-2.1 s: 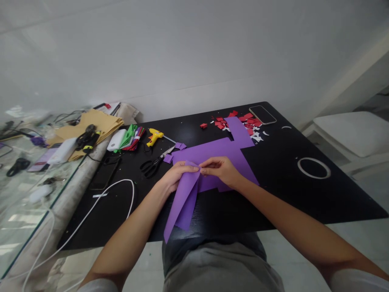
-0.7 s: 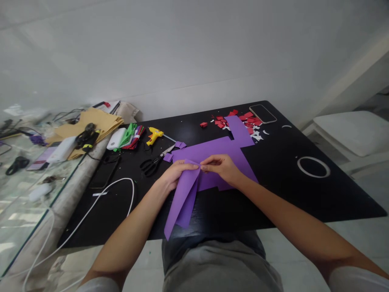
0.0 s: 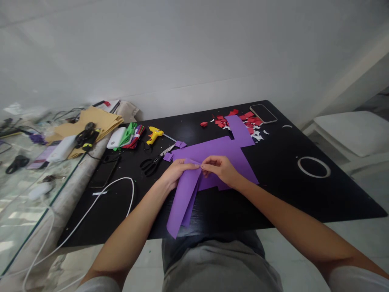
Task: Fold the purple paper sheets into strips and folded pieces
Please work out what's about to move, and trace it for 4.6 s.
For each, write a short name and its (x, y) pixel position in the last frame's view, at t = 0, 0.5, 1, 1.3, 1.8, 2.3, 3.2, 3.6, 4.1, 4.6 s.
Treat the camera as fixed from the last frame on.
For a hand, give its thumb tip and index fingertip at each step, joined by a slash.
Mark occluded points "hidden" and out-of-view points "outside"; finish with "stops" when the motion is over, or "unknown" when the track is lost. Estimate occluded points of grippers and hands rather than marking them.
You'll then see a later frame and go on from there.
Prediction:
folded purple paper sheet: (185, 195) (189, 190) (190, 186) (192, 186) (202, 161) (206, 181) (219, 196) (222, 195) stops
left hand: (200, 166)/(200, 167) (191, 154)/(187, 158) (194, 157)/(191, 161) (197, 160)/(192, 165) (194, 169)/(191, 169) (196, 159)/(190, 161) (207, 169)/(199, 173) (206, 170)/(200, 172) (202, 168)/(201, 162) (203, 169)/(201, 164)
right hand: (200, 166)/(202, 168) (203, 161)/(205, 164) (205, 158)/(207, 160) (207, 157)/(208, 160) (216, 145)/(218, 144) (201, 167)/(199, 163) (203, 164)/(203, 160) (203, 165)/(204, 159) stops

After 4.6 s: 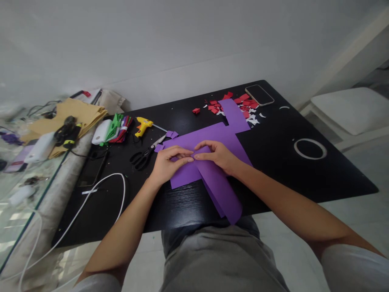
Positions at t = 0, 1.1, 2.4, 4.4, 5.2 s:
folded purple paper sheet: (217, 184) (218, 185) (218, 185) (206, 173) (198, 172)
left hand: (195, 160)/(193, 154) (195, 161)/(194, 155) (194, 161)/(194, 156) (183, 153)/(181, 156) (183, 147)/(180, 152)

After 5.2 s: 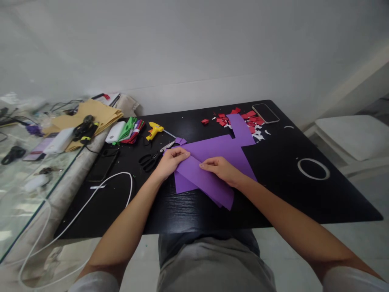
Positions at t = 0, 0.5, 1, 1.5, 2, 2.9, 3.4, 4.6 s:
folded purple paper sheet: (204, 179) (202, 160) (202, 159) (201, 159) (200, 157) (196, 152) (193, 148) (189, 145)
left hand: (192, 154)/(188, 158) (188, 148)/(185, 156) (199, 160)/(193, 167) (199, 161)/(193, 167) (198, 159)/(192, 166) (194, 154)/(188, 161) (192, 151)/(186, 157) (187, 147)/(182, 155)
right hand: (198, 166)/(198, 169) (205, 155)/(205, 158) (205, 156)/(206, 158) (205, 156)/(206, 157) (204, 155)/(204, 160) (206, 153)/(206, 160) (207, 151)/(207, 159) (208, 150)/(208, 155)

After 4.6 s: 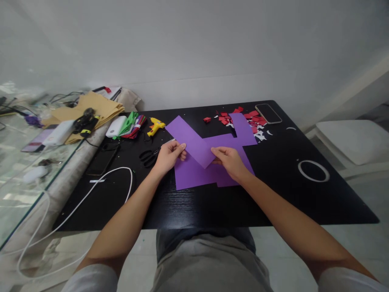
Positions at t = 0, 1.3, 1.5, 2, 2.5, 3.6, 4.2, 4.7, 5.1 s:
folded purple paper sheet: (191, 142) (206, 172) (207, 177) (207, 182) (209, 185) (200, 198) (198, 210) (200, 214) (201, 214)
left hand: (189, 144)/(183, 152) (202, 170)/(192, 172) (203, 173)/(194, 175) (201, 159)/(191, 164) (198, 155)/(191, 163) (177, 178)/(171, 187) (192, 220)/(197, 205) (194, 230)/(199, 220) (195, 228)/(199, 218)
right hand: (209, 148)/(209, 153) (207, 152)/(208, 158) (205, 153)/(208, 159) (205, 154)/(206, 159) (204, 156)/(207, 163) (209, 184)/(207, 185) (207, 222)/(200, 213) (211, 232)/(204, 229) (210, 231)/(204, 229)

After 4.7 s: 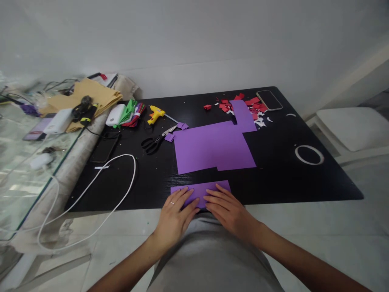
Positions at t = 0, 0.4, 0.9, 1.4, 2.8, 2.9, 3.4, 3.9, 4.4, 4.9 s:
left hand: (195, 208)/(199, 200) (196, 207)/(200, 199) (196, 207)/(200, 199) (199, 208)/(200, 203) (177, 203)/(182, 185) (169, 203)/(174, 185) stops
right hand: (211, 209)/(204, 207) (210, 209)/(204, 207) (210, 208)/(203, 207) (208, 208)/(201, 205) (227, 200)/(227, 193) (227, 199)/(228, 195) (178, 204)/(172, 193) (219, 195)/(215, 188) (184, 186)/(187, 191) (201, 181)/(204, 186)

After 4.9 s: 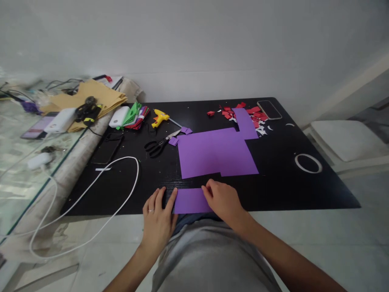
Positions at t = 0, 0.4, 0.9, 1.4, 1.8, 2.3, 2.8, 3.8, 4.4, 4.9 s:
folded purple paper sheet: (202, 200) (205, 200) (206, 201) (205, 200) (205, 200) (203, 200) (210, 155) (200, 142) (201, 145) (200, 149)
left hand: (172, 208)/(175, 190) (173, 209)/(175, 190) (203, 192)/(200, 200) (197, 187)/(191, 197) (172, 188)/(163, 198) (179, 160)/(171, 171) (188, 130)/(187, 138) (193, 136)/(189, 142) (198, 140)/(199, 138) (199, 141)/(199, 138)
right hand: (205, 186)/(207, 191) (231, 184)/(235, 192) (213, 187)/(213, 191) (213, 187)/(212, 191) (212, 187)/(212, 192) (209, 214)/(202, 200) (214, 152)/(215, 157) (205, 143)/(208, 140) (204, 144)/(208, 144) (212, 141)/(210, 138)

